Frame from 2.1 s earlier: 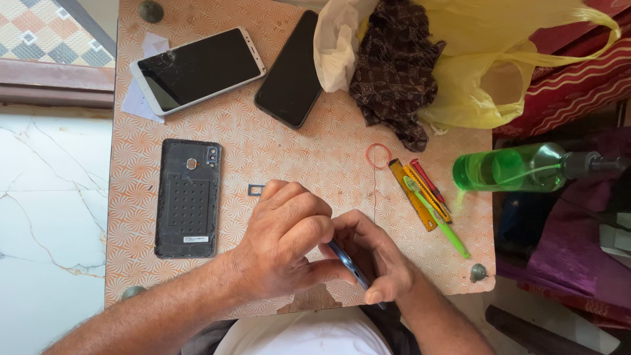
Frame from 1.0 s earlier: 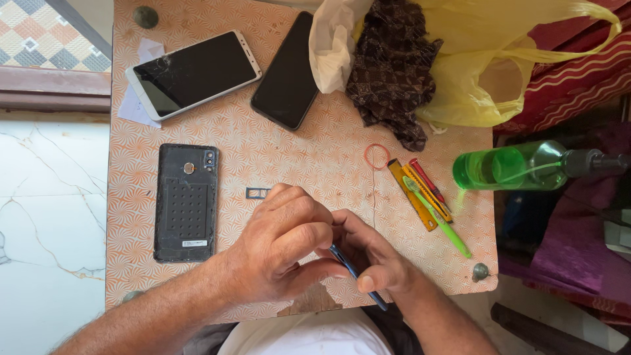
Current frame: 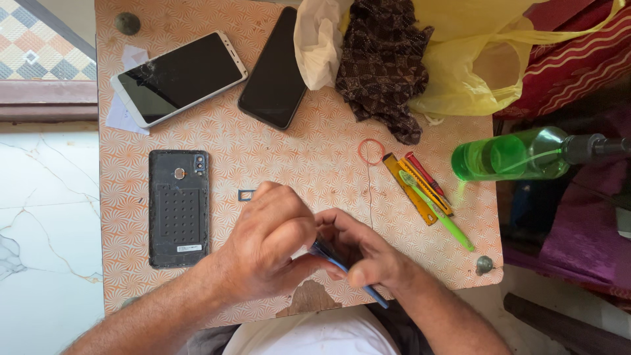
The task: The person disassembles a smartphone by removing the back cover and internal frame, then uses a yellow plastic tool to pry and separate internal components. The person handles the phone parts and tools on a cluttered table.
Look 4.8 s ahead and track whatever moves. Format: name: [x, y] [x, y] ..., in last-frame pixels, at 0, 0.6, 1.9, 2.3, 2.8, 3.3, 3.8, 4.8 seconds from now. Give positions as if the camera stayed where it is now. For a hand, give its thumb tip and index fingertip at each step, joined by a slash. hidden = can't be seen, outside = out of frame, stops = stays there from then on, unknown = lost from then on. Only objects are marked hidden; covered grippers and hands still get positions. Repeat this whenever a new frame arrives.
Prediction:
blue plastic phone mid-frame: [345, 269] [351, 263] [349, 239] [364, 245] [368, 255] [370, 257] [368, 263] [366, 255]
phone body with screen, battery and orange flex cables: [347, 267] [353, 259] [349, 241] [365, 247] [369, 257] [370, 259] [370, 263] [369, 255]
left hand: [335, 275]/[310, 241] [338, 259]/[318, 228] [303, 202]/[312, 182] [296, 209]/[322, 197] [303, 249]/[337, 213] [313, 230]/[335, 207] [324, 252]/[351, 231] [321, 245]/[347, 221]
right hand: [355, 278]/[306, 227] [366, 263]/[313, 221] [383, 235]/[320, 210] [407, 223]/[328, 217] [395, 228]/[333, 228] [406, 227]/[334, 237] [369, 242]/[338, 257] [370, 225]/[334, 240]

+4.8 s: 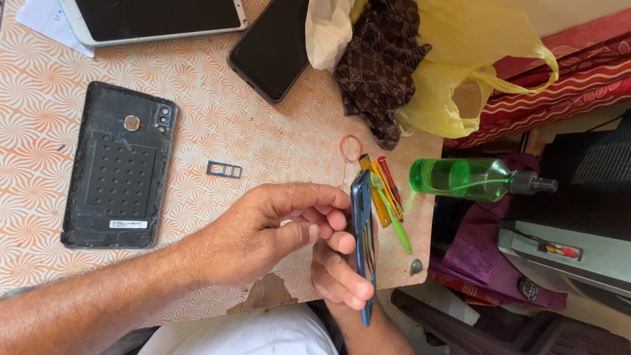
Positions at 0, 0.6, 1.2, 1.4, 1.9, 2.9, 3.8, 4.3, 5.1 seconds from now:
blue plastic phone mid-frame: [363, 245] [362, 245] [351, 256] [352, 255] [349, 256] [349, 258] [344, 250] [351, 252] [328, 234]
phone body with screen, battery and orange flex cables: [366, 245] [363, 245] [353, 256] [354, 255] [352, 256] [350, 259] [346, 252] [353, 253] [328, 236]
left hand: [318, 230]/[346, 209] [314, 234]/[347, 211] [329, 241]/[346, 186] [326, 237]/[345, 186] [329, 248]/[343, 189] [327, 242]/[341, 190] [320, 228]/[330, 183] [318, 220]/[340, 182] [320, 219]/[311, 161]
right hand: [360, 215]/[336, 226] [357, 218]/[336, 230] [362, 222]/[297, 202] [370, 223]/[318, 217] [366, 225]/[321, 223] [375, 232]/[313, 219] [367, 222]/[320, 224] [366, 220]/[327, 220] [370, 231]/[314, 191]

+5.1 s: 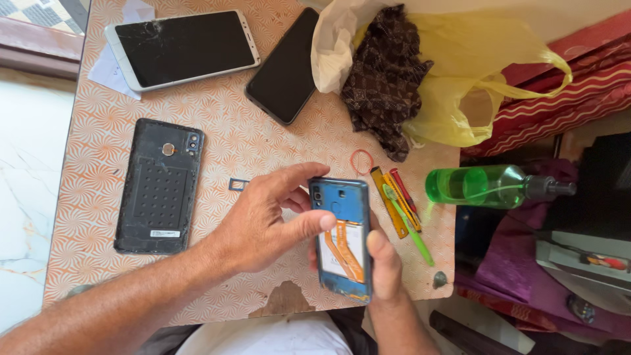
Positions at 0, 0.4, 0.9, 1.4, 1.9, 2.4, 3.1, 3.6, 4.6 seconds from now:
blue plastic phone mid-frame: [341, 240] [324, 231] [327, 227] [325, 221] [339, 248] [349, 263] [353, 259] [354, 260] [359, 226]
phone body with screen, battery and orange flex cables: [341, 242] [326, 230] [329, 227] [330, 219] [346, 249] [357, 263] [364, 259] [367, 252] [369, 230]
left hand: [330, 223]/[324, 173] [329, 211]/[317, 165] [335, 217]/[314, 157] [334, 235]/[322, 162] [336, 277]/[353, 200] [347, 284]/[374, 218] [357, 270]/[375, 213] [361, 272]/[368, 215] [338, 221]/[317, 187]
right hand: [381, 236]/[330, 201] [331, 244]/[325, 194] [338, 237]/[335, 188] [333, 244]/[344, 197] [398, 292]/[341, 200] [363, 300]/[340, 207] [357, 280]/[369, 262] [366, 272]/[377, 253] [389, 258]/[397, 238]

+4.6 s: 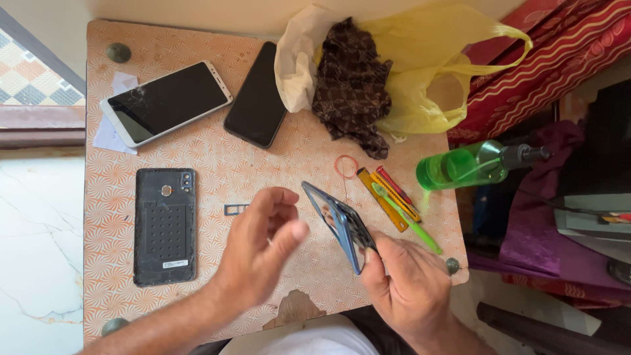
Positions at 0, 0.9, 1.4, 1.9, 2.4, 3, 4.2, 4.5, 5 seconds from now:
blue plastic phone mid-frame: [335, 225] [295, 209] [308, 212] [309, 212] [309, 214] [305, 214] [305, 209] [306, 210] [293, 212]
phone body with screen, battery and orange flex cables: [345, 227] [301, 208] [310, 212] [311, 212] [313, 213] [307, 213] [308, 208] [310, 209] [313, 209]
left hand: [308, 224]/[296, 195] [305, 240]/[266, 151] [320, 262]/[286, 157] [322, 263]/[297, 166] [297, 238]/[293, 169] [296, 233]/[295, 173] [291, 222]/[302, 179] [289, 220]/[301, 178] [284, 211]/[294, 180]
right hand: [369, 251]/[373, 230] [329, 265]/[330, 237] [324, 277]/[326, 211] [325, 278]/[327, 203] [324, 275]/[325, 205] [315, 276]/[321, 208] [308, 267]/[312, 211] [311, 268]/[317, 209] [322, 269]/[325, 207]

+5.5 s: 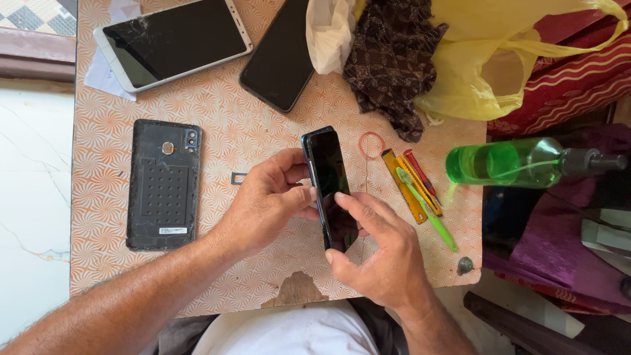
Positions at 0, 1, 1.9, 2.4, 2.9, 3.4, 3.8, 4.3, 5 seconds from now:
blue plastic phone mid-frame: [321, 190] [369, 190] [364, 192] [334, 192] [285, 161] [305, 159] [307, 166] [313, 155] [322, 198]
phone body with screen, battery and orange flex cables: [331, 190] [374, 186] [379, 188] [389, 194] [383, 229] [342, 252] [338, 242] [342, 235] [342, 235]
left hand: [314, 188]/[323, 158] [369, 191]/[372, 188] [372, 206]/[374, 189] [310, 205]/[324, 194] [261, 180]/[278, 163] [276, 173]/[293, 158] [279, 180]/[298, 165] [292, 178]/[302, 161] [291, 166]/[303, 164]
right hand: [334, 253]/[341, 194] [393, 227]/[386, 193] [403, 207]/[396, 194] [412, 210]/[398, 189] [411, 242]/[387, 226] [366, 249]/[350, 241] [360, 235]/[365, 220] [347, 223]/[351, 178] [383, 191]/[372, 177]

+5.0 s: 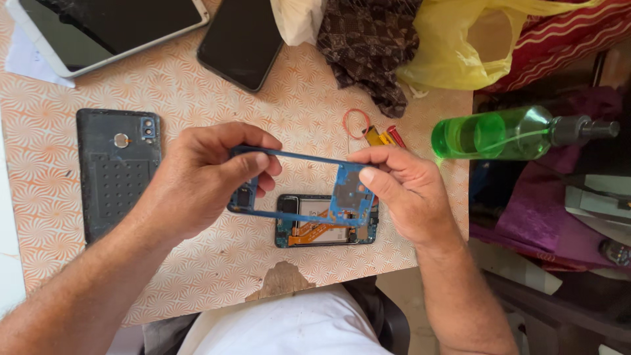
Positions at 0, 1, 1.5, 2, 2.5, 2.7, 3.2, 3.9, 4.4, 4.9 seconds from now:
blue plastic phone mid-frame: [301, 187] [307, 174] [306, 184] [302, 178] [311, 208] [312, 210] [310, 203] [303, 199] [305, 187] [292, 174]
left hand: [264, 155]/[278, 151] [254, 160]/[267, 145] [272, 170]/[273, 159] [272, 167]/[276, 164] [285, 184]/[291, 197] [284, 188]/[290, 201] [280, 184]/[290, 193] [281, 193]/[286, 196] [276, 179]/[270, 132] [290, 216]/[315, 178]
right hand: [366, 175]/[353, 161] [386, 177]/[379, 152] [373, 168]/[360, 143] [374, 179]/[364, 140] [383, 180]/[371, 153] [389, 178]/[373, 154] [382, 186]/[370, 151] [380, 179]/[365, 153] [375, 167]/[367, 139] [351, 173]/[340, 156]

